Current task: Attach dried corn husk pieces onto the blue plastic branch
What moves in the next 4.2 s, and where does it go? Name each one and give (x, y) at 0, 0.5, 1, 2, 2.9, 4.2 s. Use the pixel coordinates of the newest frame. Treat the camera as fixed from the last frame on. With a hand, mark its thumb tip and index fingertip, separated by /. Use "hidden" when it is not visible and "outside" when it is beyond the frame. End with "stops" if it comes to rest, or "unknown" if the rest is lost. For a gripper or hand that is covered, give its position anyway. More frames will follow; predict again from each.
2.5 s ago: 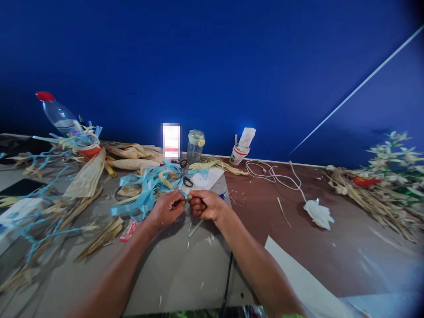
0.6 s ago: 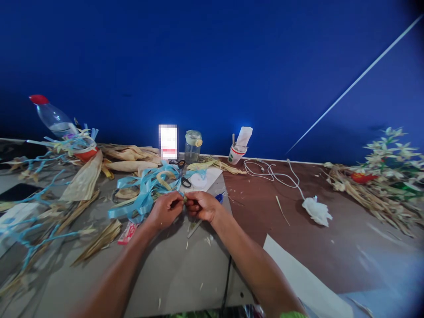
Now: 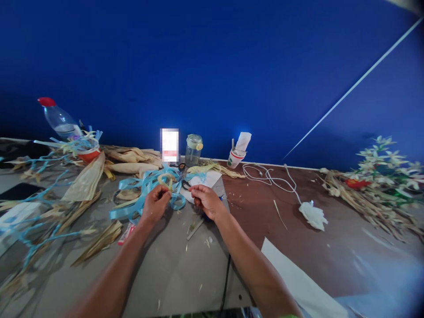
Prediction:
thin stem with corn husk tip: (170, 187) (177, 188) (157, 180) (125, 179) (173, 187) (174, 196)
long light blue ribbon: (147, 190) (147, 190) (147, 190) (151, 181) (148, 192) (150, 192)
left hand: (171, 193)/(168, 196) (176, 198)/(175, 201) (161, 185)/(158, 187) (135, 186)/(127, 190) (172, 194)/(169, 197) (177, 205)/(179, 208)
right hand: (190, 191)/(190, 191) (202, 200)/(202, 205) (187, 217)/(182, 219) (162, 178)/(161, 178) (186, 188)/(175, 186) (179, 194)/(189, 209)

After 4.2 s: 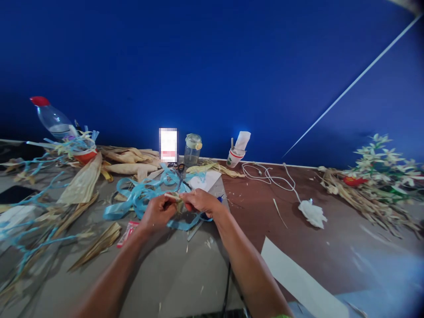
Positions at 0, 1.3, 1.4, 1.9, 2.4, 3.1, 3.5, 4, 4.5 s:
thin stem with corn husk tip: (174, 197) (169, 196) (172, 194) (174, 194) (169, 199) (181, 173) (169, 187) (167, 188) (177, 186)
long light blue ribbon: (149, 193) (146, 194) (144, 195) (148, 194) (144, 194) (145, 193) (144, 191) (144, 192) (143, 185)
left hand: (176, 206)/(179, 209) (174, 203)/(173, 206) (172, 204)/(171, 207) (174, 204)/(171, 207) (173, 206)/(170, 211) (166, 200)/(162, 204) (170, 198)/(165, 202) (174, 199)/(171, 201) (169, 193)/(168, 188)
right hand: (179, 194)/(189, 210) (175, 192)/(185, 210) (179, 190)/(191, 208) (178, 188)/(187, 206) (175, 194)/(188, 209) (189, 174)/(186, 188) (177, 188)/(173, 187) (174, 195)/(176, 198) (181, 184)/(184, 189)

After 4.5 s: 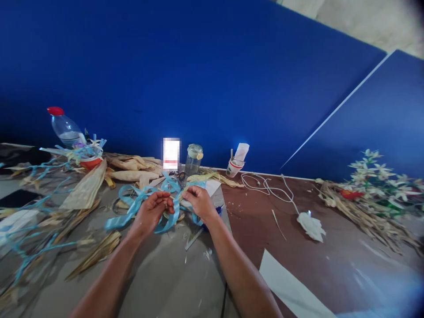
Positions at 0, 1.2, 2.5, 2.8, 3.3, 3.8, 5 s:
long light blue ribbon: (149, 193) (150, 199) (149, 200) (149, 199) (147, 200) stops
left hand: (171, 201)/(170, 197) (177, 201)/(175, 195) (179, 204)/(177, 204) (178, 203)/(176, 204) (176, 202)/(172, 203) (180, 207)/(177, 206) (179, 207)/(179, 206)
right hand: (183, 193)/(185, 198) (181, 195)/(183, 198) (178, 198)/(182, 202) (177, 199)/(180, 201) (195, 204)/(194, 205) (187, 204)/(182, 202) (185, 199)/(183, 204)

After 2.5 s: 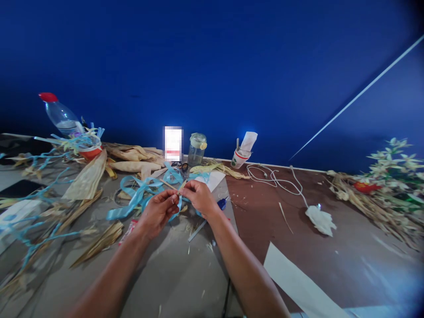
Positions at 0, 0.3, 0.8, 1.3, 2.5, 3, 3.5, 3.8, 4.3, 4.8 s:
blue hot glue gun: (221, 205) (221, 205) (221, 205) (221, 205) (221, 205) (221, 205) (221, 205) (215, 219) (208, 213) (189, 216)
long light blue ribbon: (150, 191) (149, 190) (147, 192) (146, 193) (145, 194) (146, 195) (142, 193) stops
right hand: (180, 189)/(184, 193) (179, 190)/(182, 192) (197, 196)/(197, 196) (189, 195)/(183, 194) (187, 191)/(185, 196) (190, 194)/(188, 194) (220, 227)/(226, 220) (219, 227)/(221, 218) (218, 215)/(208, 212) (197, 227)/(191, 224)

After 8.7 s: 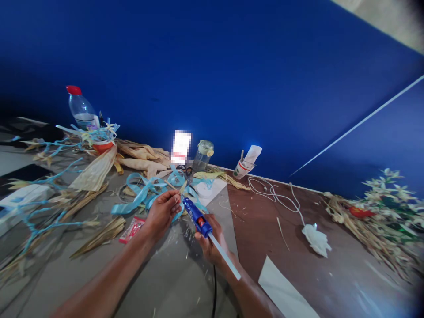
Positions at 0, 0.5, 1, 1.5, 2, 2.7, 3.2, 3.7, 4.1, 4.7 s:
blue hot glue gun: (197, 219) (198, 218) (198, 219) (203, 219) (207, 218) (226, 226) (230, 230) stops
left hand: (182, 195)/(179, 196) (183, 196)/(181, 197) (184, 196)/(182, 197) (182, 195)/(180, 196) (182, 195)/(179, 195) (184, 198)/(181, 197) (187, 200)/(184, 198) (188, 201)/(187, 201) stops
right hand: (199, 234)/(198, 230) (199, 233)/(198, 230) (198, 233)/(198, 230) (198, 232)/(202, 227) (212, 231)/(212, 218) (228, 231)/(228, 223) (191, 198)/(189, 197) (195, 199)/(188, 194) (195, 199)/(188, 198) (195, 199)/(190, 202)

